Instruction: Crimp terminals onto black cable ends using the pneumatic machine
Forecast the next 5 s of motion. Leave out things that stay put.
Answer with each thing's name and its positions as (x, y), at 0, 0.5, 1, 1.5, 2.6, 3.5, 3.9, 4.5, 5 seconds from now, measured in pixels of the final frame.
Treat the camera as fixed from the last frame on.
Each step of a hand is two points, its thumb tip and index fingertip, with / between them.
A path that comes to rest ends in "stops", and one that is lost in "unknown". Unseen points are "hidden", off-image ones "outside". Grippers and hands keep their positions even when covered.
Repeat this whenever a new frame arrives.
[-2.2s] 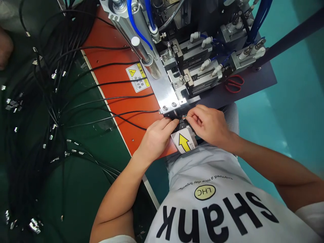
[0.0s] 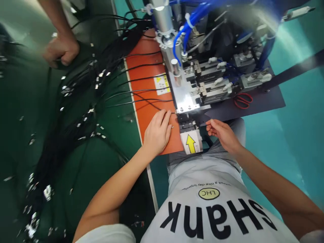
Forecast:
black cable: hidden (132, 194) (109, 160) (130, 146) (134, 139) (133, 139) (135, 137) stops
left hand: (175, 127)/(174, 113) (130, 180)/(130, 186) (143, 147)/(145, 147) (178, 137)/(176, 138) (192, 138)/(194, 133) (190, 137)/(193, 134) (190, 136)/(194, 136) (198, 139)/(195, 131) (192, 132)/(193, 130)

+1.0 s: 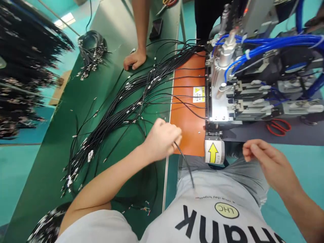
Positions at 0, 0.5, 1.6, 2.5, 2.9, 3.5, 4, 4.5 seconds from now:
black cable: (152, 140) (166, 135) (175, 129) (174, 129) (176, 128) (176, 129) (178, 127) (175, 128)
left hand: (177, 139)/(178, 139) (204, 139)/(202, 140) (219, 143)/(223, 139) (218, 141)/(221, 140) (219, 140)/(222, 142) (226, 145)/(225, 137) (222, 137)/(223, 136) (222, 135)/(220, 137)
right hand: (251, 146)/(245, 146) (223, 152)/(221, 142) (232, 139)/(231, 141) (228, 138)/(226, 140) (226, 137)/(225, 138) (224, 139)/(224, 142) (223, 138)/(224, 142) (225, 139)/(225, 138)

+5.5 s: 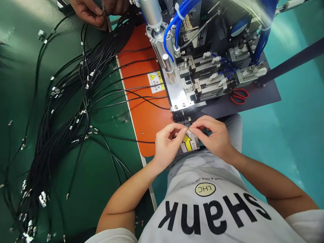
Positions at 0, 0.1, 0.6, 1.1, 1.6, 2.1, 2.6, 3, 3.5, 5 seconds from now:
black cable: (126, 140) (126, 139) (129, 138) (127, 123) (129, 122) (129, 122) (131, 119) (131, 119) (131, 119) (132, 122)
left hand: (186, 130)/(187, 132) (187, 133)/(187, 132) (187, 136)/(186, 133) (177, 124)/(183, 118) (177, 126)/(184, 119) (178, 126)/(185, 119) (177, 125)/(186, 118) (178, 125)/(186, 119) (178, 125)/(186, 118) (188, 131)/(190, 124)
right hand: (192, 128)/(191, 130) (192, 129)/(192, 132) (195, 129)/(195, 132) (191, 115)/(192, 118) (190, 116)/(192, 118) (191, 116)/(192, 118) (190, 115)/(192, 118) (190, 115)/(192, 118) (191, 115)/(192, 118) (194, 123)/(194, 127)

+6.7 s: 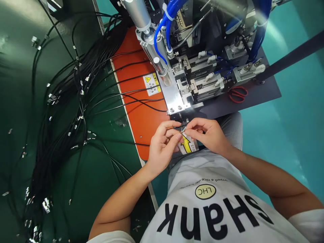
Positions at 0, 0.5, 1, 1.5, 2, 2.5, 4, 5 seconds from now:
black cable: (124, 142) (119, 146) (119, 147) (122, 147) (121, 147) (122, 147) (122, 147) (124, 141)
left hand: (181, 136)/(179, 126) (178, 135)/(177, 132) (176, 133)/(176, 136) (182, 134)/(181, 138) (181, 133)/(180, 136) (180, 132)/(179, 136) (181, 133)/(179, 136) (178, 135)/(178, 133)
right hand: (185, 132)/(187, 133) (180, 136)/(180, 139) (182, 137)/(181, 138) (184, 135)/(184, 136) (184, 135)/(184, 136) (183, 134)/(184, 134) (186, 135)/(183, 131) (192, 127)/(192, 130)

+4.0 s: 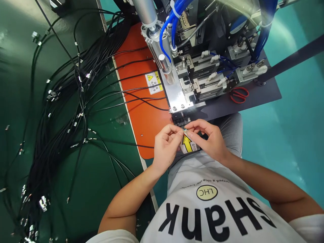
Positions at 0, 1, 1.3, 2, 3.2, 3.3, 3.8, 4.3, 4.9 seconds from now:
black cable: (125, 144) (126, 138) (125, 126) (127, 123) stops
left hand: (184, 131)/(181, 135) (180, 134)/(180, 131) (177, 127)/(182, 122) (178, 126)/(184, 120) stops
right hand: (189, 133)/(186, 130) (194, 126)/(195, 128) (190, 119)/(191, 120) (191, 117)/(191, 119) stops

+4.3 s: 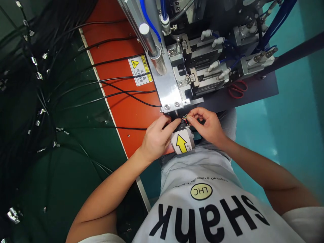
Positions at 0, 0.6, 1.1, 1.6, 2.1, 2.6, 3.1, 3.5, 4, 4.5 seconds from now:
black cable: (105, 127) (105, 127) (106, 127) (105, 129) (102, 143) (101, 151) (101, 154) (100, 155) (103, 147) (102, 129)
right hand: (189, 118)/(188, 119) (189, 118)/(188, 119) (189, 118)/(189, 119) (192, 121)/(190, 123) (191, 137)/(192, 138) (188, 139)/(189, 142) (188, 139)/(187, 139) (192, 138)/(189, 137) (197, 131)/(198, 134) (186, 117)/(187, 119)

